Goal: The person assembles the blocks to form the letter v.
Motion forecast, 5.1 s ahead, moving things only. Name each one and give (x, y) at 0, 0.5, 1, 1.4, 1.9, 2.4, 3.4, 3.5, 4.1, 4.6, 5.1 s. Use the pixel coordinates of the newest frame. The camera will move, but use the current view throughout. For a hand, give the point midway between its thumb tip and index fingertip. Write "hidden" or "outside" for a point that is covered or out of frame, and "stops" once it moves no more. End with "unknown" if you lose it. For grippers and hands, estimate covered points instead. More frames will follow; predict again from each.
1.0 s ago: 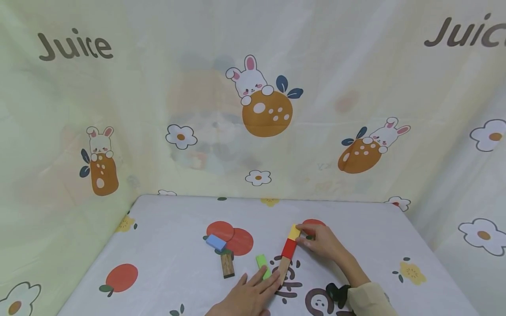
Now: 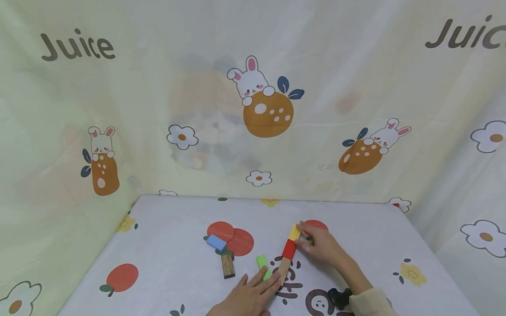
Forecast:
right hand: (302, 232) (299, 240) (298, 244) stops

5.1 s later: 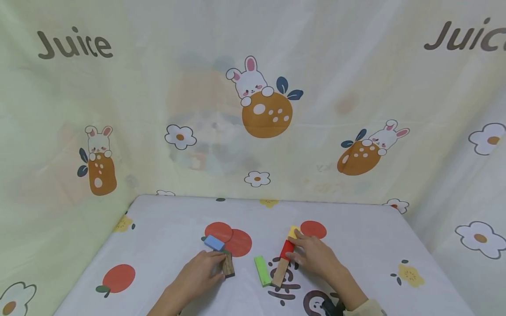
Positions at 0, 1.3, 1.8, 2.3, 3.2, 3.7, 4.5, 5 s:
dark brown wooden block: (229, 265) (233, 260) (236, 257) (239, 253) (243, 250) (244, 249) (249, 249) (252, 249)
left hand: (235, 264) (240, 257) (243, 254) (246, 251) (250, 248) (249, 246) (254, 247) (257, 246)

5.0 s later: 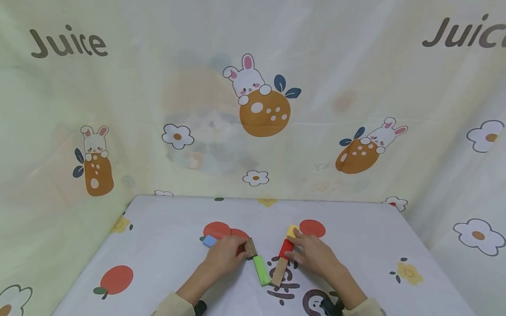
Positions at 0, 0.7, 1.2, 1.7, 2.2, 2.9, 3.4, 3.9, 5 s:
left hand: (256, 245) (258, 245) (260, 245) (260, 245) (255, 244) (220, 242) stops

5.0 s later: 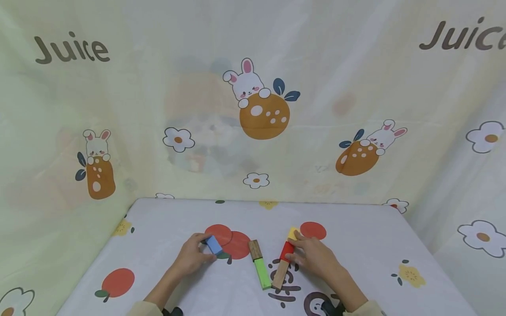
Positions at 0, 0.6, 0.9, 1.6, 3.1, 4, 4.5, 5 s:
blue block: (214, 246) (215, 246) (219, 246) (229, 238) (242, 233) (242, 233) stops
left hand: (223, 242) (224, 244) (228, 242) (238, 235) (249, 228) stops

